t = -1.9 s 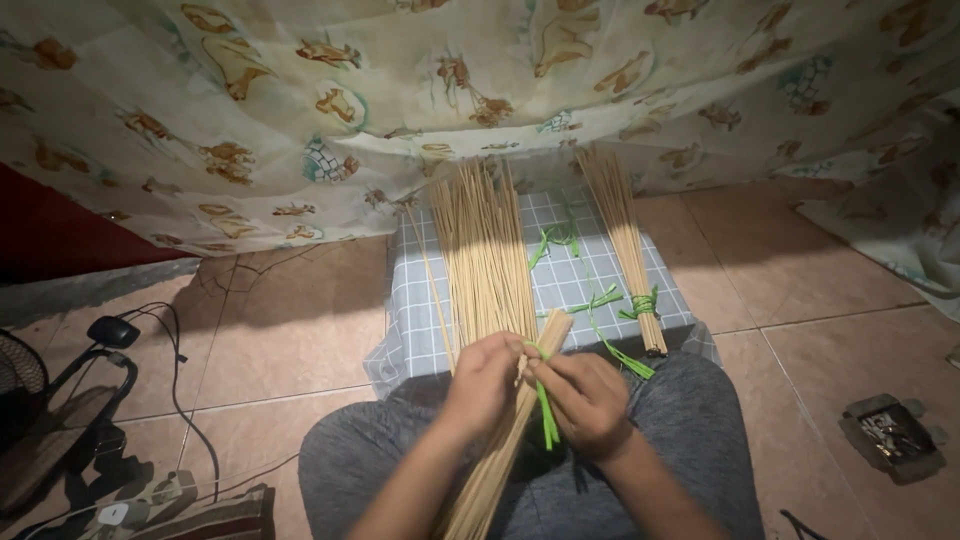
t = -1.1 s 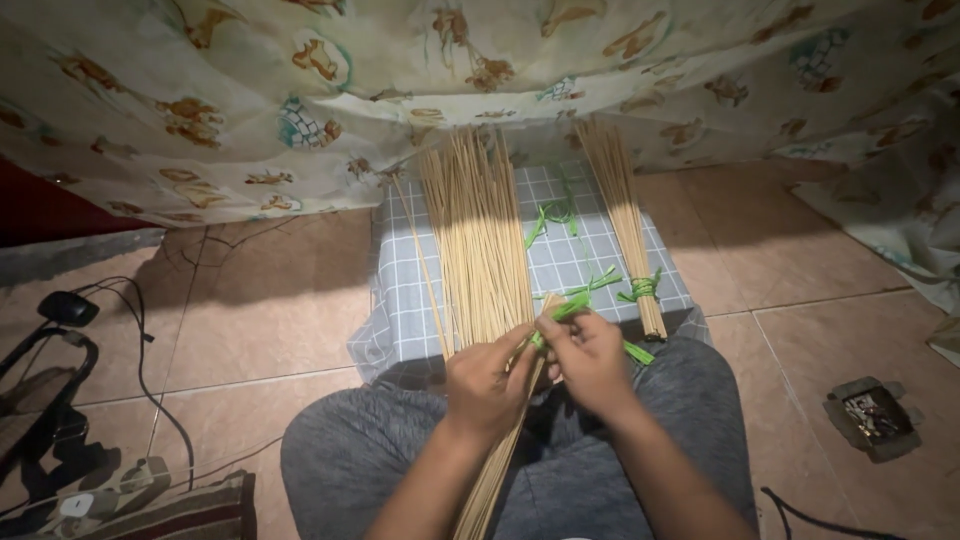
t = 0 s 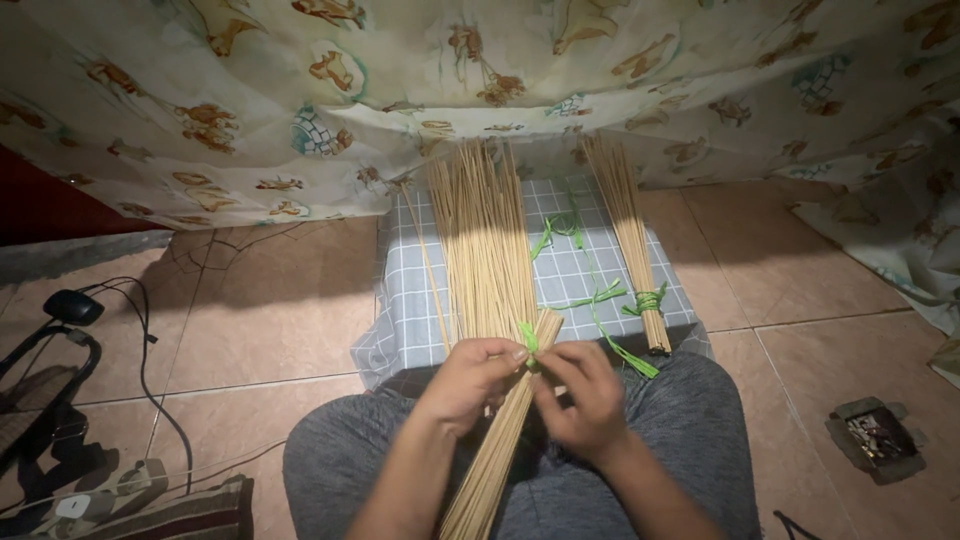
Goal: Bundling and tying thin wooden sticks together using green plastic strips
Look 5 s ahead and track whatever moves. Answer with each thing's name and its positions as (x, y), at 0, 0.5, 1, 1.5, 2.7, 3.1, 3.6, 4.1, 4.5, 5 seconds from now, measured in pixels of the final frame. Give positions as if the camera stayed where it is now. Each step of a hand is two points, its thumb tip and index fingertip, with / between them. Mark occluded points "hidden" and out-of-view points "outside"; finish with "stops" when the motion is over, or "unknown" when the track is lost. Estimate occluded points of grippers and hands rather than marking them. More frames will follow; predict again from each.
bundle of thin wooden sticks: (499, 438) (502, 439) (502, 425) (503, 425) (660, 226) (649, 228) stops
green plastic strip: (530, 345) (535, 364) (538, 361) hidden (679, 312) (672, 311) (664, 298) stops
left hand: (523, 358)/(529, 364) (528, 354)/(535, 356) (505, 345)/(508, 352) (509, 339)/(515, 351) (374, 308)/(371, 287) (434, 299)/(410, 295) (481, 281)/(458, 275) (491, 276)/(461, 269) (486, 274)/(463, 265) (485, 260)/(465, 258)
right hand: (534, 370)/(538, 355) (553, 359)/(550, 373) (570, 378)/(572, 392) (524, 387)/(513, 377) (661, 272)/(667, 284) (658, 281)/(667, 271) (662, 266)/(666, 272) stops

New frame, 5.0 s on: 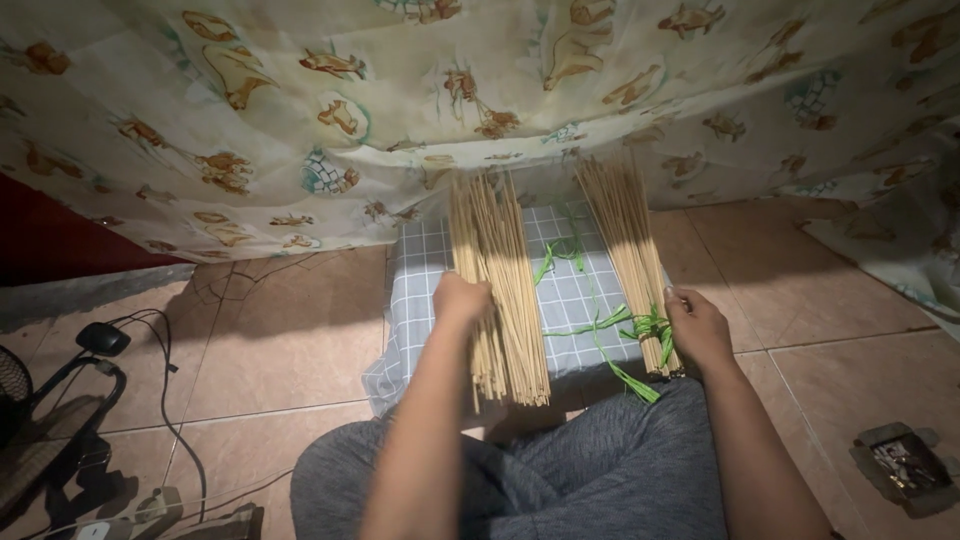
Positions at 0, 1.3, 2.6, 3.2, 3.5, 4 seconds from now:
bundle of thin wooden sticks: (468, 270) (457, 274) (456, 286) (448, 217) (491, 207) (384, 192)
left hand: (488, 292)/(469, 289) (476, 304)/(471, 297) (478, 321)/(476, 313) (491, 319)/(485, 298) (505, 326)/(493, 307) (446, 276)/(437, 300)
right hand: (665, 295)/(670, 299) (529, 368)/(522, 342) (489, 395)/(477, 383) (549, 293)/(521, 315) (494, 297)/(497, 330) (574, 335)/(567, 327)

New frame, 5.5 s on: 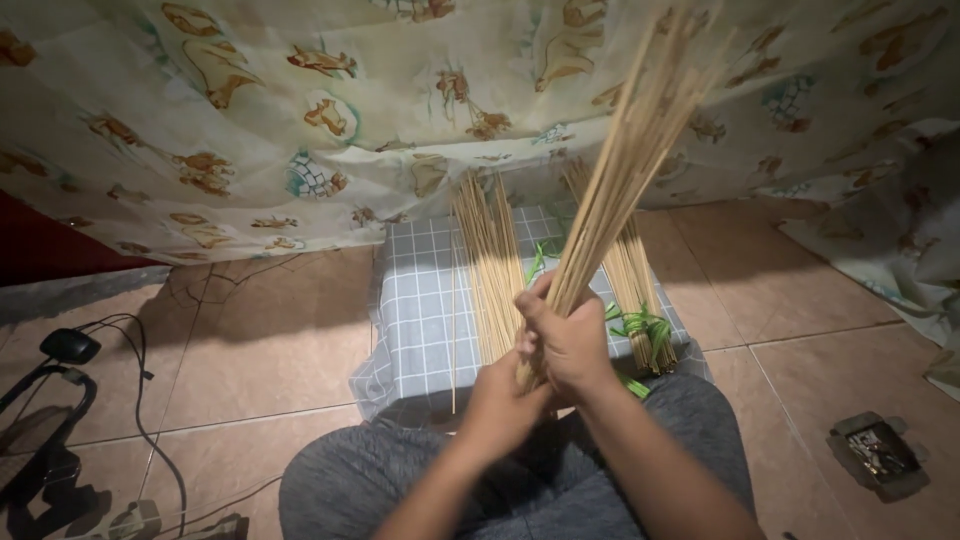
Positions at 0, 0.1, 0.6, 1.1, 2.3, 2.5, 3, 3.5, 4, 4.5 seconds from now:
bundle of thin wooden sticks: (607, 202) (606, 207) (381, 243) (376, 254) (388, 198) (451, 190) (375, 186) (412, 196) (417, 210) (451, 236)
long green plastic strip: (612, 314) (612, 314) (612, 314) (612, 314) (612, 314) (612, 314) (612, 314) (601, 320) (585, 301) (553, 298)
single thin wooden stick: (453, 322) (453, 322) (453, 322) (441, 318) (691, 270) (686, 229) hidden hidden hidden hidden
left hand: (552, 388)/(537, 341) (533, 375)/(537, 363) (436, 321)/(440, 328) (428, 318)/(432, 334) (424, 307)/(422, 322) (456, 321)/(459, 331) (463, 302)/(464, 315) (454, 299)/(452, 328) (467, 311)/(465, 335) (506, 325)/(504, 341)
right hand: (525, 296)/(535, 285) (534, 300)/(541, 267) (461, 433)/(456, 416) (478, 419)/(479, 373) (887, 220)/(886, 228) (805, 155)/(800, 161) (607, 228)/(602, 208) (560, 348)/(555, 337) (589, 308)/(585, 305) (563, 318)/(556, 302)

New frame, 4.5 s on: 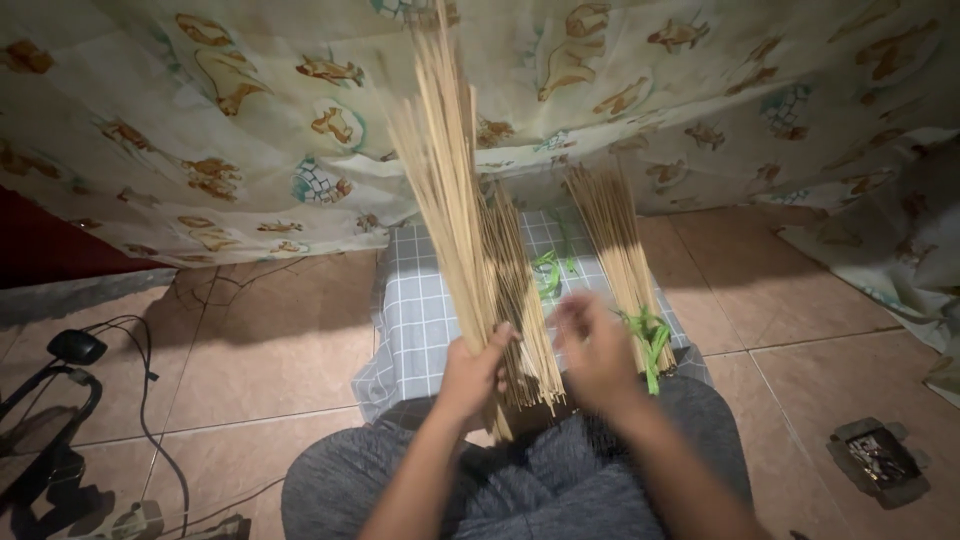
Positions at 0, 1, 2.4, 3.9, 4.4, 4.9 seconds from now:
bundle of thin wooden sticks: (458, 240) (254, 238) (175, 286) (355, 234) (370, 235) (352, 231)
long green plastic strip: (558, 300) (506, 270) (388, 335) (591, 269) (499, 356) (515, 335)
left hand: (511, 328)/(509, 344) (371, 307)/(381, 320) (313, 306)/(328, 310) (439, 304)/(453, 326) (465, 319)/(468, 338) (464, 318)/(479, 335)
right hand: (567, 321)/(561, 306) (647, 247)/(641, 238) (800, 314)/(789, 328) (613, 311)/(622, 283) (485, 402)/(490, 394) (500, 384)/(493, 378)

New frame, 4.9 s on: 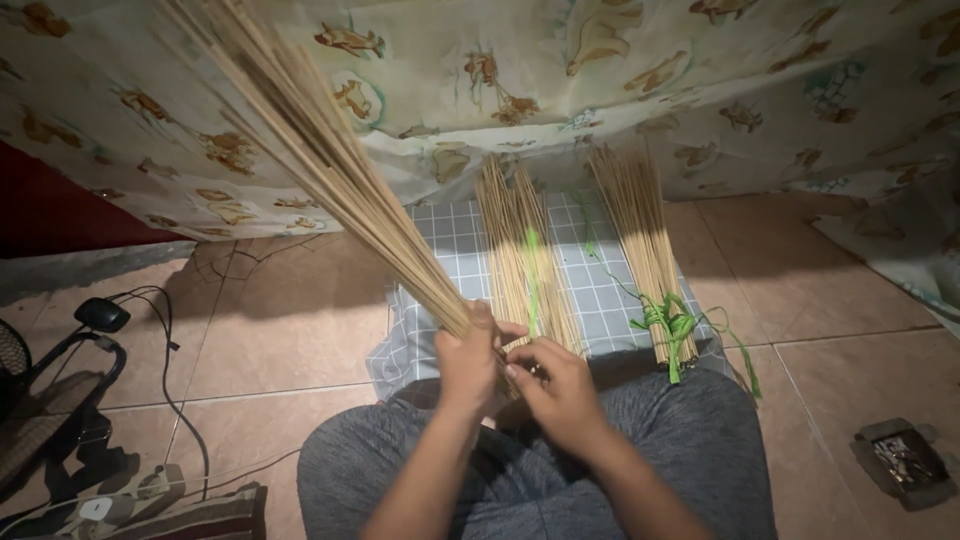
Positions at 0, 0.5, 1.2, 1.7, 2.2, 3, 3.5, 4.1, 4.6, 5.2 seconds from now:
bundle of thin wooden sticks: (367, 210) (331, 223) (348, 228) (398, 215) (355, 300) (372, 378) (361, 383) (289, 348) (300, 390) (297, 384)
long green plastic strip: (533, 322) (535, 343) (533, 326) (544, 334) (555, 342) (572, 335) (556, 340) (556, 364) (525, 338) (539, 347)
left hand: (481, 304)/(496, 321) (446, 291)/(461, 330) (468, 300)/(481, 332) (509, 313)/(522, 323) (520, 391)/(517, 325) (525, 408)/(490, 387) (549, 416)/(535, 376) (499, 357)/(487, 359) (516, 407)/(475, 362) (512, 399)/(490, 368)
right hand: (515, 371)/(508, 365) (526, 374)/(521, 371) (525, 364)/(507, 355) (511, 395)/(512, 396) (553, 400)/(558, 382) (605, 322)/(583, 297) (613, 289)/(625, 258) (640, 386)/(617, 368) (592, 434)/(571, 419) (612, 472)/(601, 440)

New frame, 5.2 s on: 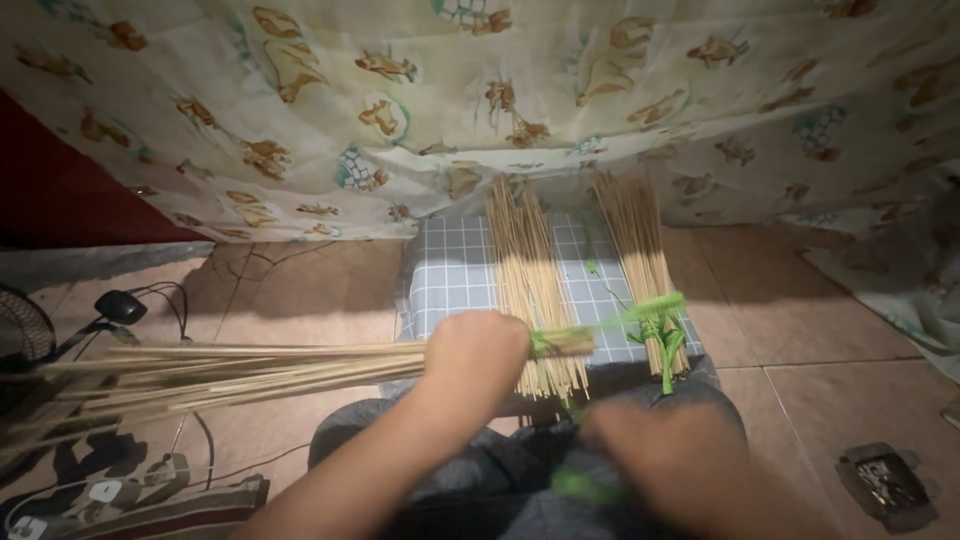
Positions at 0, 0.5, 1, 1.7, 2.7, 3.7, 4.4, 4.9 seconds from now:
bundle of thin wooden sticks: (322, 368) (337, 390) (368, 402) (340, 412) (413, 404) (346, 414) (469, 462) (484, 453)
long green plastic strip: (542, 343) (559, 356) (550, 366) (532, 356) (591, 421) (562, 410) (540, 388) (542, 371)
left hand: (516, 391)/(496, 362) (522, 370)/(515, 372) (525, 390)/(512, 385) (495, 376)/(489, 361) (552, 403)/(539, 396) (527, 422)/(514, 401) (542, 349)/(570, 382) (545, 341)/(559, 341)
right hand: (605, 456)/(595, 427) (624, 450)/(597, 447) (567, 386)/(560, 409) (561, 445)/(578, 467) (581, 347)/(572, 338) (593, 415)/(584, 412) (570, 410)/(569, 414) (554, 391)/(555, 396)

